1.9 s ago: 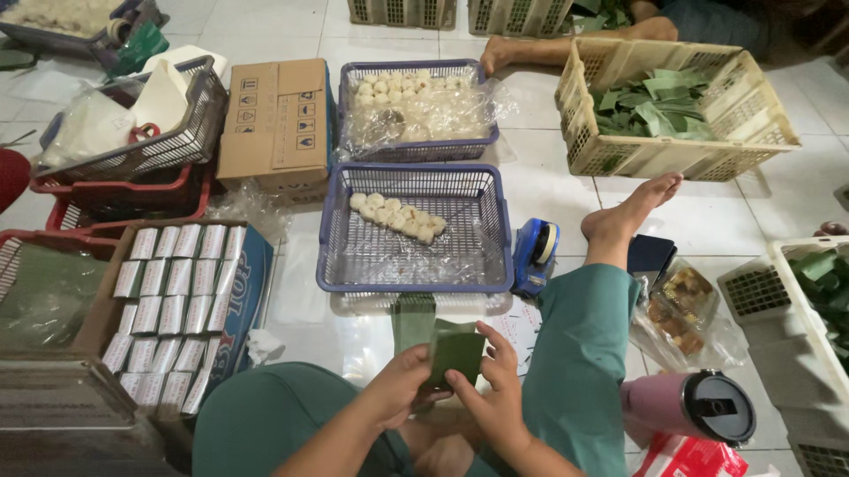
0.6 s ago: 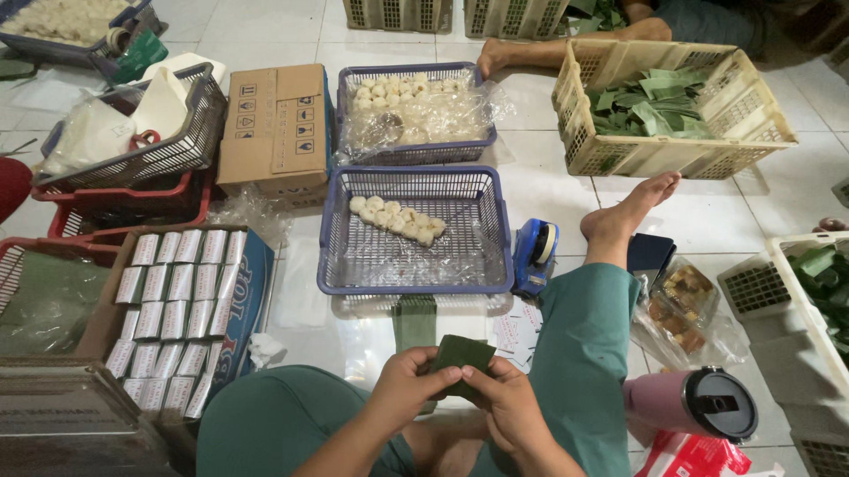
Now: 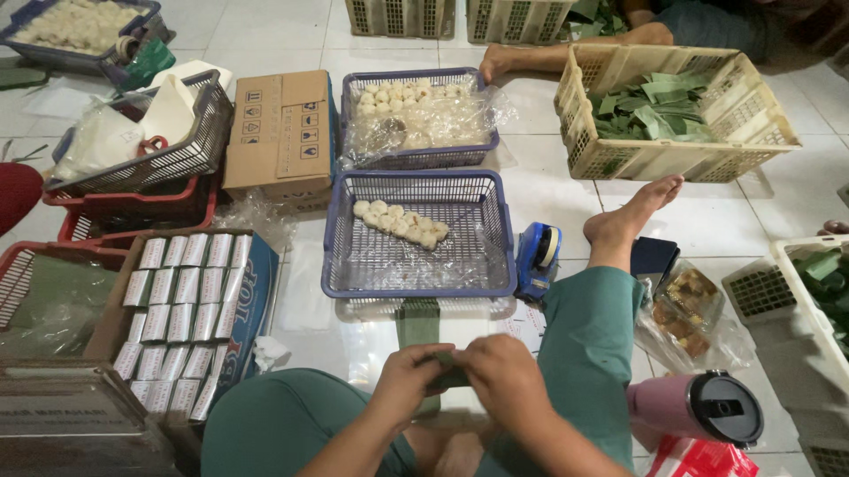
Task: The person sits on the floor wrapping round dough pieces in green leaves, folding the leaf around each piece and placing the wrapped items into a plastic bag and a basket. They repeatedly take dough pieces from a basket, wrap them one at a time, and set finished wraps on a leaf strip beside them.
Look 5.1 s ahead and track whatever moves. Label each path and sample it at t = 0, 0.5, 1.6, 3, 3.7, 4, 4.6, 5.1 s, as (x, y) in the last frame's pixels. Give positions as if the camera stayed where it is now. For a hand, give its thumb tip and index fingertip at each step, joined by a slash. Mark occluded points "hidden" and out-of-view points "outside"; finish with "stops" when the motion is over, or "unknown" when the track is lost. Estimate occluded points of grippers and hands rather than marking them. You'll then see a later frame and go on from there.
green leaf-wrapped packet: (450, 368) (455, 377) (465, 367) (451, 366) (435, 367) stops
clear plastic wrapper: hidden hidden (379, 364) (450, 379) (437, 374) (433, 368) stops
left hand: (442, 360)/(452, 348) (434, 366)/(451, 351) (386, 332)/(358, 336) (449, 371)/(446, 363) (440, 371)/(427, 346) (427, 362)/(414, 340) stops
right hand: (465, 368)/(456, 352) (466, 406)/(465, 368) (475, 365)/(466, 361) (464, 374)/(450, 370) (456, 372)/(454, 370) (503, 326)/(523, 323) (519, 326)/(527, 315) (524, 329)/(518, 320)

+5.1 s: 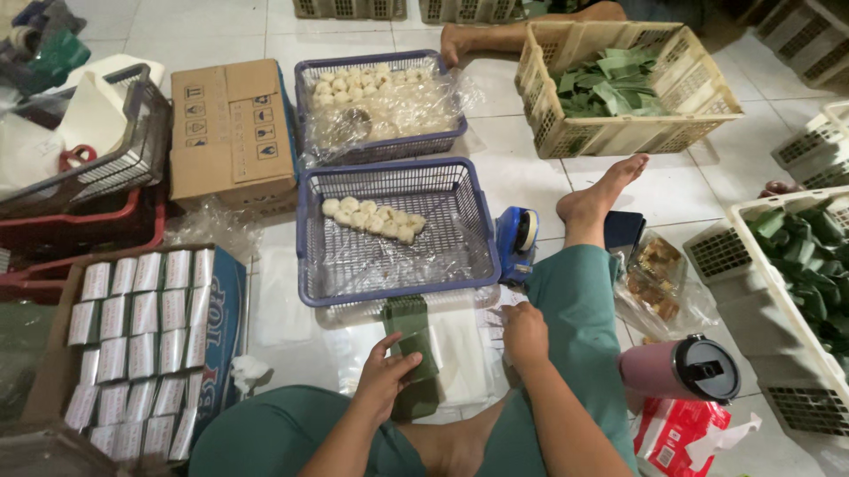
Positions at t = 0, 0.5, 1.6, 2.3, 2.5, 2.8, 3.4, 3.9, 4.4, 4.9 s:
green leaf-wrapped packet: (417, 358) (417, 355) (418, 354) (422, 354) (422, 358) (422, 358) (420, 360) (439, 380) (438, 366) (443, 369)
clear plastic wrapper: (422, 360) (421, 359) (421, 359) (424, 359) (424, 363) (424, 363) (422, 364) (439, 380) (438, 367) (443, 369)
white label with red print: hidden (490, 318) (453, 352) (427, 352) (426, 357) (425, 357) (422, 360) (441, 384) (442, 371) (444, 376)
left hand: (419, 354)/(402, 332) (418, 354)/(402, 330) (419, 350)/(402, 327) (423, 354)/(404, 325) (425, 357)/(405, 326) (424, 356)/(404, 325) (422, 358)/(409, 328) (444, 374)/(440, 358) (433, 365)/(430, 341) (440, 366)/(439, 355)
right hand: (504, 315)/(498, 306) (490, 317)/(490, 311) (452, 350)/(457, 352) (439, 354)/(438, 350) (440, 356)/(438, 354) (436, 357)/(438, 354) (434, 360)/(437, 353) (473, 350)/(462, 320) (445, 371)/(443, 353) (451, 377)/(458, 361)

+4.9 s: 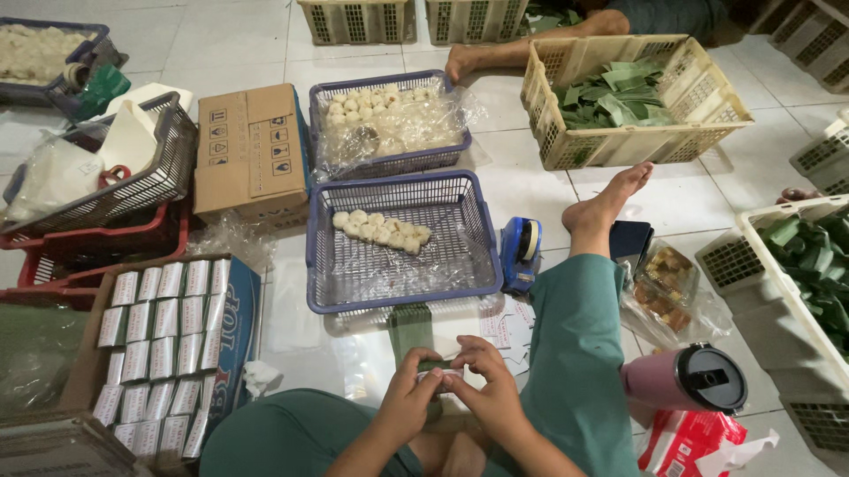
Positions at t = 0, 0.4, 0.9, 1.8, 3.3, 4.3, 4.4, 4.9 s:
green leaf-wrapped packet: (440, 374) (441, 375) (440, 378) (431, 381) (418, 357) (426, 368) (427, 368) (421, 363)
left hand: (438, 371)/(438, 361) (436, 371)/(439, 363) (435, 370)/(436, 362) (428, 397)/(427, 365) (416, 364)/(405, 333) (425, 380)/(417, 358) (427, 381)/(419, 358) (421, 376)/(412, 356)
right hand: (448, 381)/(455, 365) (450, 380)/(459, 373) (450, 381)/(471, 343) (444, 395)/(441, 366) (518, 276)/(520, 279) (437, 368)/(439, 320) (437, 368)/(440, 320) (463, 353)/(458, 342)

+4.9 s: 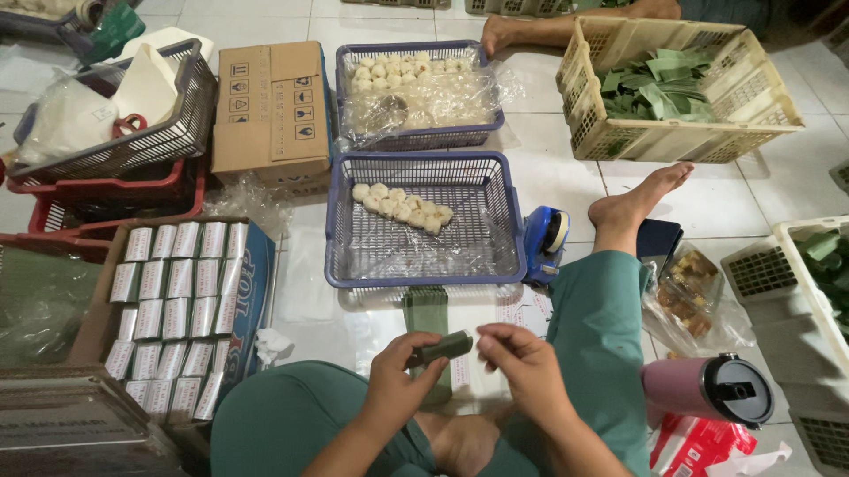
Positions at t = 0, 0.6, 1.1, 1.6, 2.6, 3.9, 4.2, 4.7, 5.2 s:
green leaf-wrapped packet: (444, 348) (442, 342) (444, 359) (452, 369) (123, 300) hidden hidden hidden (109, 388)
white label with red print: hidden (443, 338) (447, 348) (452, 358) (123, 300) hidden hidden hidden hidden
stack of flattened cardboard: (73, 424) (73, 424) (73, 424) (73, 424) (73, 424) (73, 424) (73, 424) outside outside
left hand: (443, 362)/(435, 340) (432, 370)/(440, 355) (442, 373)/(433, 342) (449, 394)/(437, 360) (139, 290)/(110, 287) (179, 384)/(156, 402) (176, 370)/(156, 389) (235, 441)/(268, 438) (169, 428)/(165, 432)
right hand: (486, 342)/(481, 330) (459, 352)/(462, 327) (451, 367)/(472, 325) (463, 380)/(447, 350) (456, 359)/(457, 322) (456, 363)/(456, 338) (447, 371)/(444, 341) (262, 361)/(238, 345) (241, 342)/(237, 330)

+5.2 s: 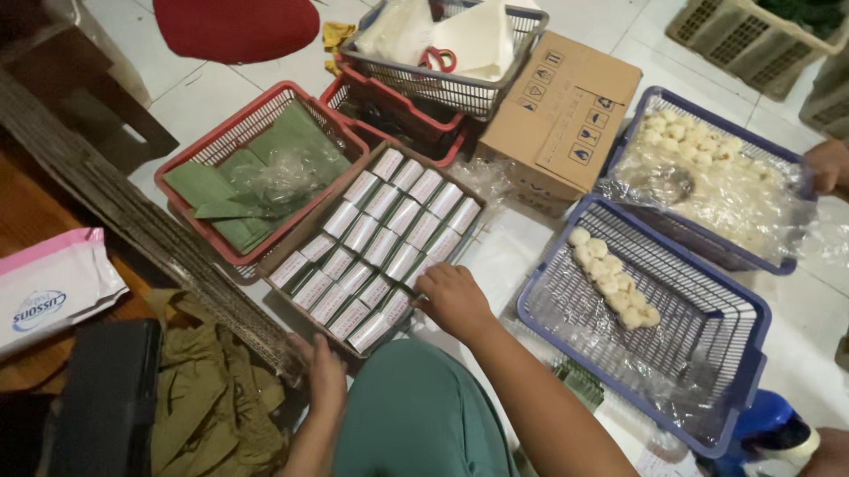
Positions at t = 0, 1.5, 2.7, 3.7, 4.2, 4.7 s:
blue cardboard box of packets: (375, 248) (385, 236) (375, 222) stops
stack of flattened cardboard: (146, 232) (108, 273) (292, 352) stops
translucent plastic sheet: hidden hidden outside outside (585, 465) (608, 457)
left hand: (318, 329)/(305, 324) (357, 339)/(320, 315) (549, 439)/(539, 401) outside/(616, 471) (603, 435)/(582, 435) (606, 428)/(605, 410)
right hand: (416, 305)/(422, 293) (290, 405)/(287, 347) (553, 454)/(580, 460) (640, 469)/(623, 460) (607, 461)/(620, 469) (662, 431)/(633, 415)

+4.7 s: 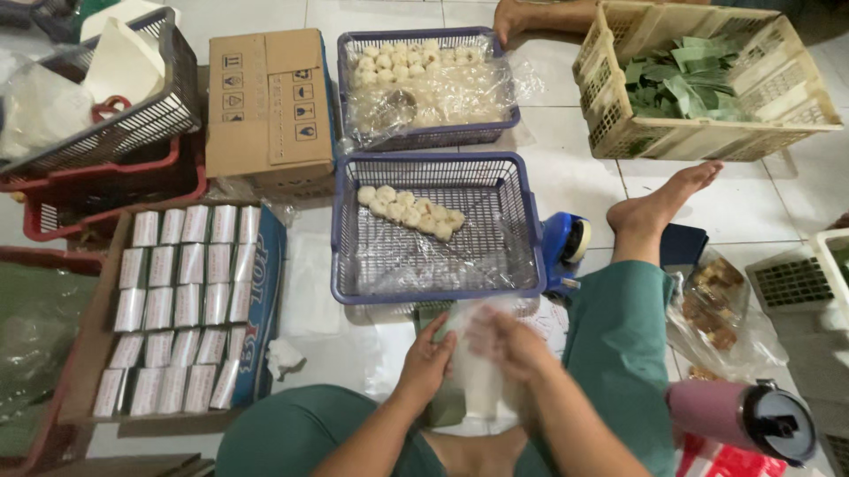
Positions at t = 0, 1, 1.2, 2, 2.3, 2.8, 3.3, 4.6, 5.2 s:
translucent plastic sheet: (480, 347) (428, 211) (434, 224) (455, 223) (448, 293) (464, 374) (473, 391) (460, 391) (458, 401)
round white dough piece: (454, 220) (442, 213) (443, 214) (459, 225) (449, 296) (457, 367) (462, 393) hidden hidden
left hand: (456, 331)/(457, 316) (496, 360)/(489, 354) (497, 362)/(490, 356) (458, 316)/(452, 301) (420, 300)/(436, 288) (432, 343)/(456, 329) (433, 358)/(466, 346) (462, 377)/(469, 369) (449, 386)/(460, 373)
right hand: (500, 300)/(482, 302) (448, 219)/(439, 203) (453, 219)/(443, 212) (454, 213)/(442, 222) (464, 288)/(446, 284) (476, 357)/(491, 327) (499, 419)/(499, 406) (491, 398)/(481, 383) (500, 435)/(484, 408)

